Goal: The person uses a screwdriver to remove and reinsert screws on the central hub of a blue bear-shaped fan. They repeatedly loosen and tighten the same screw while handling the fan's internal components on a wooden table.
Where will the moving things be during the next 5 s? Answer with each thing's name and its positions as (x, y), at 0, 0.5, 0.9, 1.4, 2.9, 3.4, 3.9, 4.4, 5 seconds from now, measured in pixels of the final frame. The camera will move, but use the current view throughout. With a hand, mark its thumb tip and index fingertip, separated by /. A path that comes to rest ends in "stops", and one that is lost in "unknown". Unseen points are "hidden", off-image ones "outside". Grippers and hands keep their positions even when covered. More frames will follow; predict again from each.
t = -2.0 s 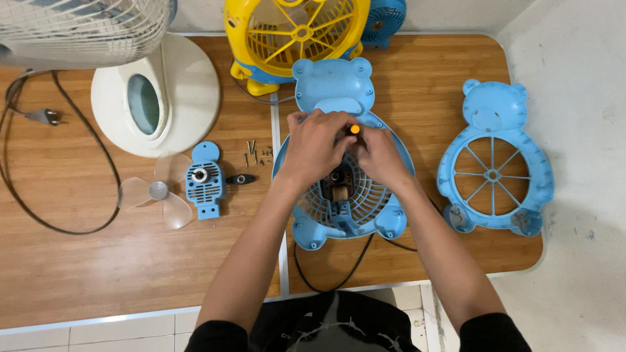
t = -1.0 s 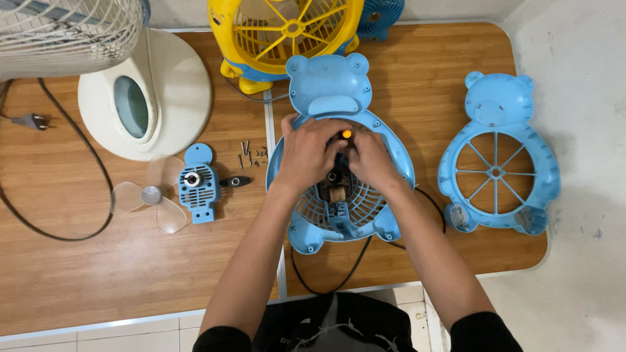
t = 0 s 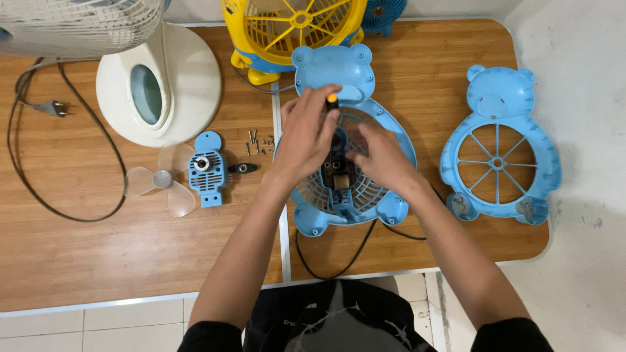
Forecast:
orange and black screwdriver: (333, 103) hidden hidden hidden (258, 184) (271, 201) (281, 186) (270, 190) (258, 195)
left hand: (334, 115)/(338, 90) (331, 193)/(324, 161) (325, 187)/(321, 161) (299, 155)/(297, 139) (264, 190)/(249, 168) (259, 213)/(256, 195) (265, 201)/(266, 184) (252, 206)/(251, 188) (209, 195)/(191, 175)
right hand: (349, 155)/(346, 127) (346, 196)/(345, 149) (343, 191)/(347, 150) (371, 172)/(375, 137) (308, 185)/(299, 170) (269, 210)/(257, 193) (278, 198)/(271, 179) (273, 202)/(260, 180) (228, 190)/(238, 189)

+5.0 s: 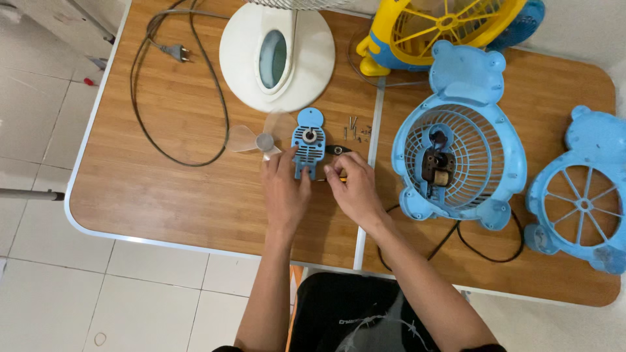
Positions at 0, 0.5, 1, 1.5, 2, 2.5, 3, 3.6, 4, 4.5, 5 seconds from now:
orange and black screwdriver: (338, 180) hidden hidden hidden (326, 186) stops
silver cylindrical motor rotor: (310, 136) (306, 135) (310, 141) (389, 142) (473, 149) (485, 150) (471, 152) (457, 158) (453, 162) stops
left hand: (306, 168)/(296, 145) (307, 150)/(301, 122) (314, 151)/(305, 133) (393, 154)/(387, 132) (470, 162)/(476, 138) (472, 163)/(477, 141) (456, 164)/(468, 146) (445, 168)/(449, 153) (439, 169)/(442, 155) (438, 170)/(440, 157) (436, 166)/(439, 155)
right hand: (327, 167)/(336, 168) (322, 145)/(312, 124) (321, 145)/(314, 128) (390, 144)/(383, 133) (468, 151)/(462, 135) (483, 153)/(482, 143) (470, 150)/(470, 146) (457, 158)/(453, 152) (456, 162)/(452, 156) (454, 165)/(450, 160) (456, 162)/(450, 152)

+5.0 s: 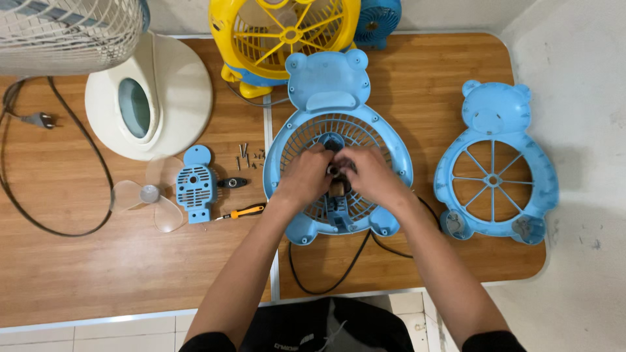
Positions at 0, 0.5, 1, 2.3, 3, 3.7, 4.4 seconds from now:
left hand: (329, 173)/(332, 162) (328, 173)/(324, 162) (328, 176)/(323, 160) (315, 170)/(328, 142) (314, 173)/(322, 160) (306, 172)/(308, 163) (286, 179)/(288, 160)
right hand: (342, 167)/(334, 159) (341, 184)/(339, 168) (343, 186)/(339, 164) (352, 151)/(339, 134) (347, 190)/(342, 152) (342, 200)/(343, 156) (305, 190)/(300, 160)

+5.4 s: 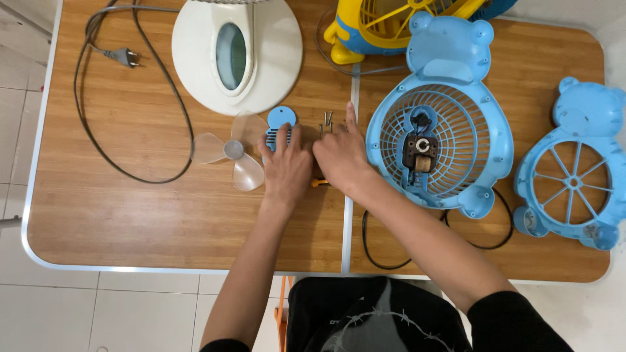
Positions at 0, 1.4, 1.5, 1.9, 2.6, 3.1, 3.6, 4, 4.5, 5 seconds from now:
black motor bearing bracket: hidden (437, 146) (438, 147) (432, 148) (432, 149) (430, 150) (423, 151) stops
left hand: (307, 153)/(307, 147) (429, 159)/(435, 140) (432, 159)/(439, 141) (427, 157)/(435, 141) (428, 157)/(433, 143) (425, 158)/(431, 144) (404, 153)/(413, 145) (400, 157)/(410, 149) (402, 149)/(408, 146) (413, 156)/(414, 146)
right hand: (332, 154)/(333, 158) (452, 156)/(448, 140) (454, 157)/(452, 143) (445, 157)/(445, 144) (446, 155)/(445, 145) (444, 158)/(444, 145) (442, 159)/(439, 149) (444, 155)/(441, 150) (446, 155)/(439, 150) (432, 153)/(432, 144)

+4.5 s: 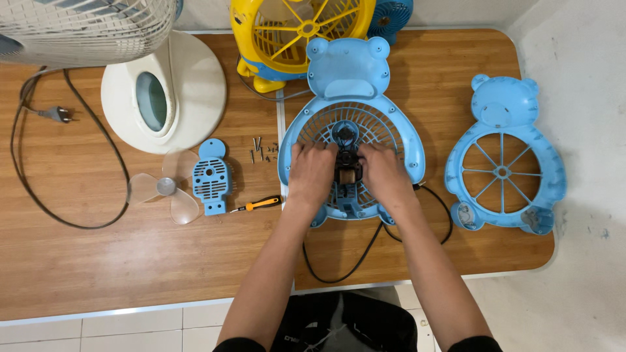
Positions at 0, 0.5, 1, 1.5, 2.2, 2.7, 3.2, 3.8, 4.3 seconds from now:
left hand: (326, 159)/(331, 156) (336, 165)/(336, 155) (333, 161)/(337, 157) (333, 164)/(340, 158) (328, 168)/(330, 163) (329, 171)/(329, 165) (330, 176)/(329, 168) (327, 181)/(330, 173) (331, 177)/(329, 170)
right hand: (365, 159)/(359, 156) (351, 160)/(350, 151) (354, 163)/(350, 157) (359, 170)/(357, 152) (356, 176)/(355, 171) (361, 171)/(353, 166) (357, 172)/(349, 163) (358, 172)/(351, 168) (359, 170)/(350, 161)

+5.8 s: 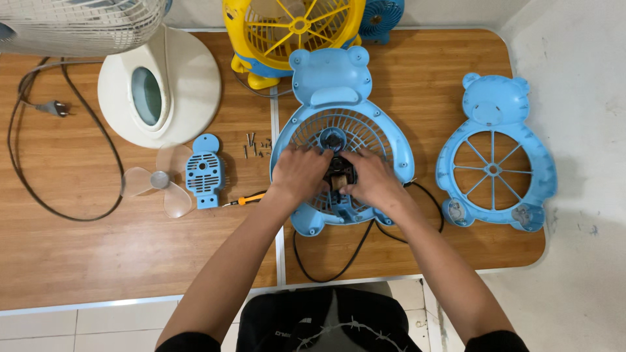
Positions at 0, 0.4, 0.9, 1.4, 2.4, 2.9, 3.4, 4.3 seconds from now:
orange and black screwdriver: (247, 199) (247, 199) (247, 199) (247, 199) (247, 199) (247, 199) (247, 199) (254, 147)
small metal screw: hidden hidden hidden hidden hidden (240, 124) (254, 136) (325, 145)
left hand: (325, 190)/(324, 156) (324, 186)/(324, 157) (299, 169)/(299, 146) (232, 158)/(230, 149) (251, 143)/(239, 140) (244, 124)/(243, 125) (257, 142)/(253, 135) (263, 157)/(253, 140)
right hand: (342, 193)/(342, 151) (341, 194)/(347, 149) (315, 176)/(316, 146) (267, 161)/(259, 155) (261, 144)/(272, 141) (246, 139)/(244, 122) (258, 142)/(256, 136) (329, 152)/(326, 142)

